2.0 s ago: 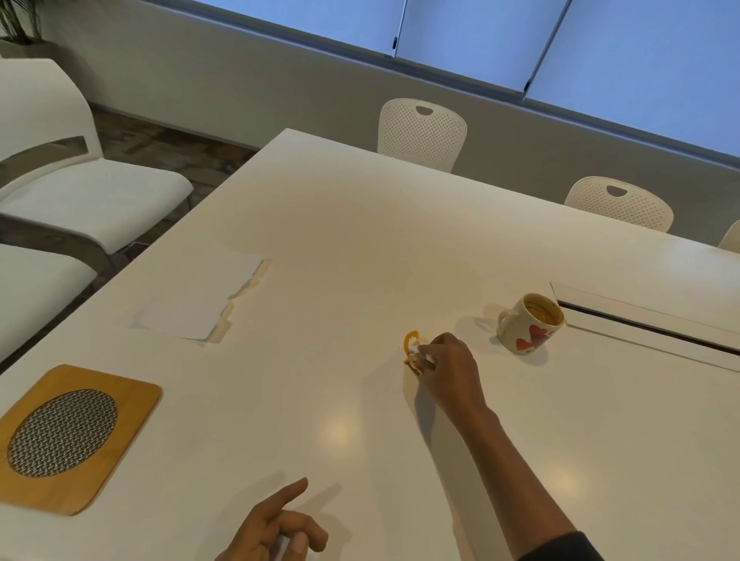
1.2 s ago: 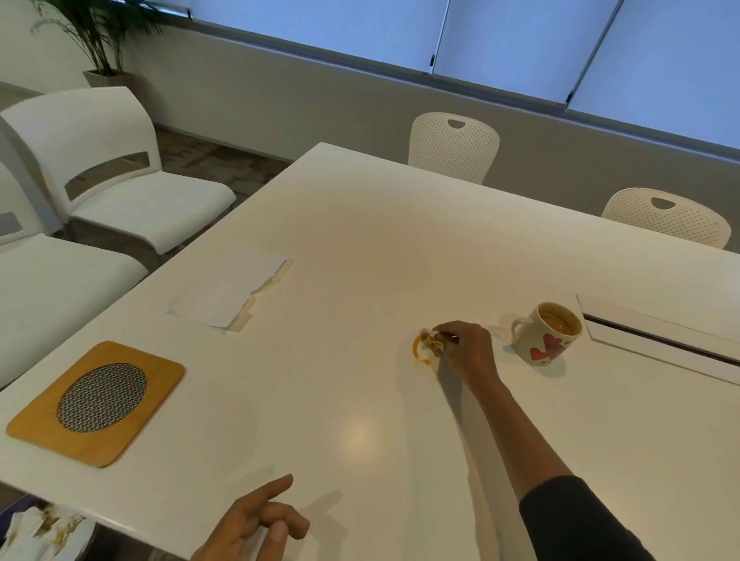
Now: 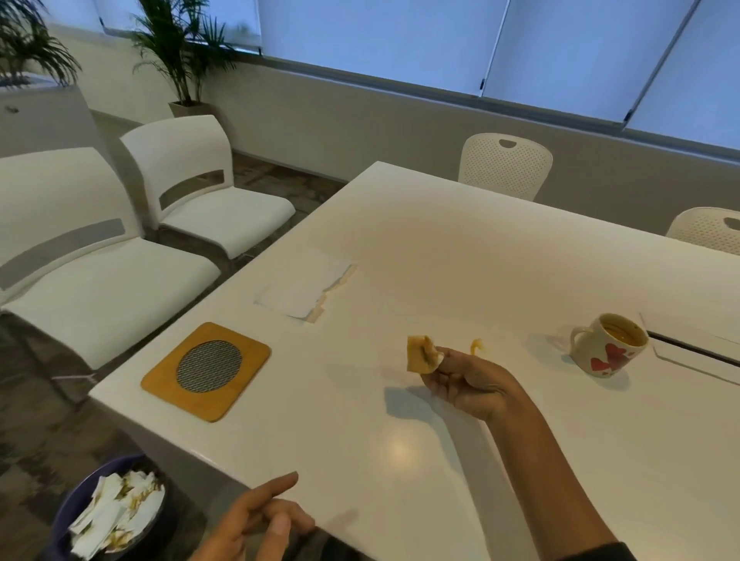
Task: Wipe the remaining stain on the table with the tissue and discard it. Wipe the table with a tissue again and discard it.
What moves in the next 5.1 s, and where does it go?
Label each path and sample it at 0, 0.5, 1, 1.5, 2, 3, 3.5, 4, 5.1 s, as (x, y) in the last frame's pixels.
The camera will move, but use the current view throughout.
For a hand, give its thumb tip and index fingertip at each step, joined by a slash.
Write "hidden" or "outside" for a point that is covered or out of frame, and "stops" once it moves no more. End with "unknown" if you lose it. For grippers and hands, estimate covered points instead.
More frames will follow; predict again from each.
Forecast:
small crumpled yellow-stained tissue: (422, 354) (139, 347) outside hidden hidden hidden hidden hidden hidden
white tissue sheet: (305, 283) (305, 283) (305, 283) (305, 283) (305, 283) (316, 287) (379, 291) (449, 342) (481, 337)
left hand: (287, 528)/(297, 492) (76, 524)/(92, 497) outside outside/(7, 502) (145, 399)/(161, 374) (300, 270)/(296, 273) (353, 280)/(352, 269) (415, 308)/(434, 314) (466, 328)/(487, 320)
right hand: (428, 363)/(422, 352) (146, 356)/(136, 340) outside outside (247, 266)/(242, 261) (326, 286)/(340, 282) (400, 299)/(395, 290) (493, 322)/(473, 329) (505, 350)/(480, 326)

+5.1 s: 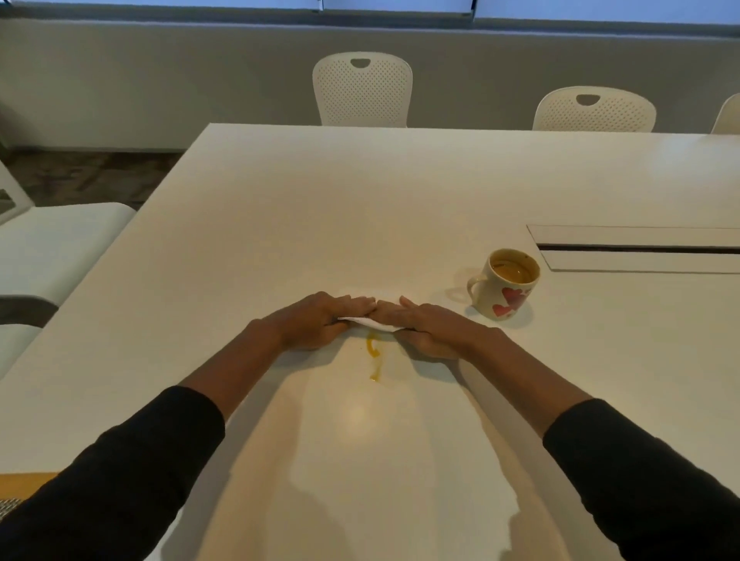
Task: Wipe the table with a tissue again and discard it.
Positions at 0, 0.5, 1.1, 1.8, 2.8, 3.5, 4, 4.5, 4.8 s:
white tissue sheet: (372, 324) (375, 352) (381, 393) (400, 395) (394, 423) (409, 316) (400, 343) (383, 371) (365, 393)
left hand: (352, 322)/(373, 303) (351, 360)/(375, 331) (347, 425)/(377, 390) (347, 432)/(359, 393) (363, 439)/(371, 412) (401, 312)/(424, 304) (380, 337)/(411, 330) (353, 364)/(386, 360) (325, 386)/(361, 380)
right hand: (402, 329)/(368, 312) (400, 356)/(371, 336) (413, 400)/(380, 387) (419, 379)/(391, 371) (417, 442)/(410, 423) (440, 330)/(420, 311) (427, 375)/(406, 334) (397, 418)/(384, 364) (380, 452)/(356, 387)

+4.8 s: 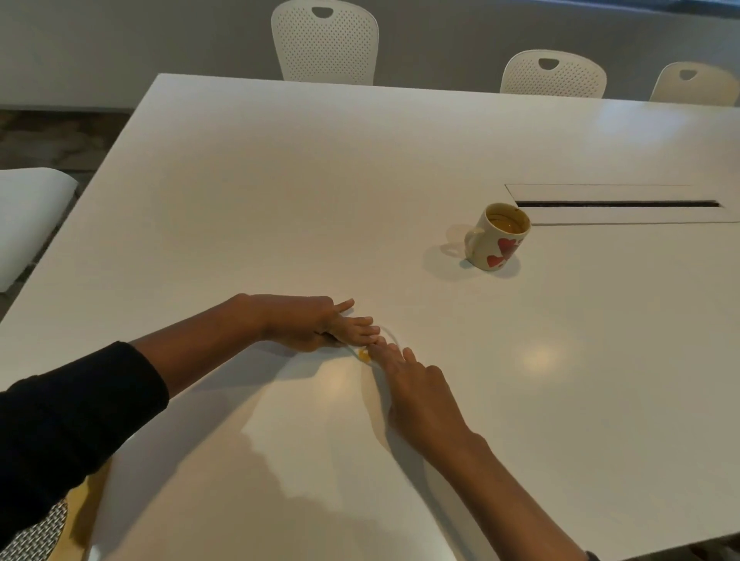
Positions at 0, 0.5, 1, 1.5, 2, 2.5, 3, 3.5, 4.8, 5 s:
white tissue sheet: (364, 350) (337, 400) (359, 453) (434, 409) (460, 378) (415, 269) (391, 324) (339, 471) outside outside
left hand: (344, 339)/(377, 332) (307, 392)/(348, 379) (329, 447)/(360, 415) (422, 437)/(433, 388) (475, 438)/(472, 375) (437, 471)/(427, 420) (428, 504)/(419, 457) outside/(275, 510) outside outside
right hand: (401, 393)/(374, 338) (378, 431)/(335, 381) (407, 459)/(370, 433) (442, 408)/(432, 380) (461, 365)/(443, 352) (431, 279)/(413, 262) (411, 336)/(390, 321) (358, 462)/(333, 450) outside outside

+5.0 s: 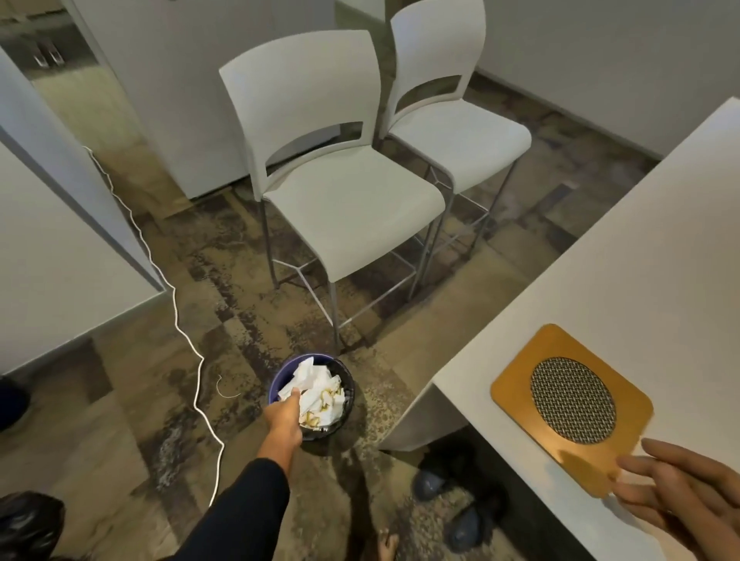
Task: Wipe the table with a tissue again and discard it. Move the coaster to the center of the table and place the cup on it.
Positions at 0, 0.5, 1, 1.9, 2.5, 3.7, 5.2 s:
square wooden coaster with mesh center: (572, 400) (576, 402) (577, 403) (676, 454) outside outside outside
left hand: (301, 391)/(290, 397) (343, 361)/(337, 350) (533, 391)/(534, 362) (653, 422)/(645, 399) outside outside outside
right hand: (669, 486)/(642, 451) (566, 475)/(623, 384) (583, 490)/(693, 395) outside outside outside outside

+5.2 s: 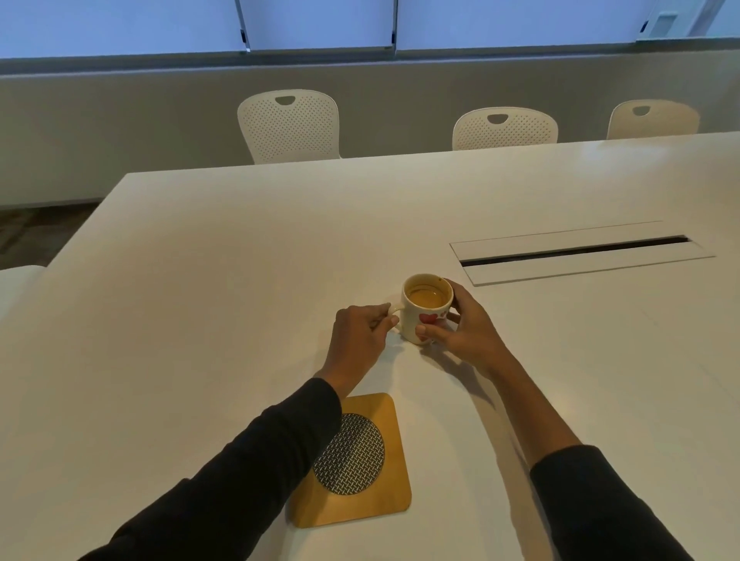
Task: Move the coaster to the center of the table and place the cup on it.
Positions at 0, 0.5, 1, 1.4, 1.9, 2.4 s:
white mug with red hearts: (424, 309) (422, 309) (382, 373) (358, 423) (344, 429) (344, 428)
left hand: (395, 317)/(390, 303) (386, 313)/(385, 302) (335, 385)/(334, 363) (304, 438)/(307, 408) (290, 443)/(293, 420) (287, 445)/(291, 421)
right hand: (416, 331)/(431, 286) (410, 328)/(432, 278) (363, 410)/(393, 340) (331, 468)/(371, 388) (315, 475)/(358, 394) (314, 475)/(354, 396)

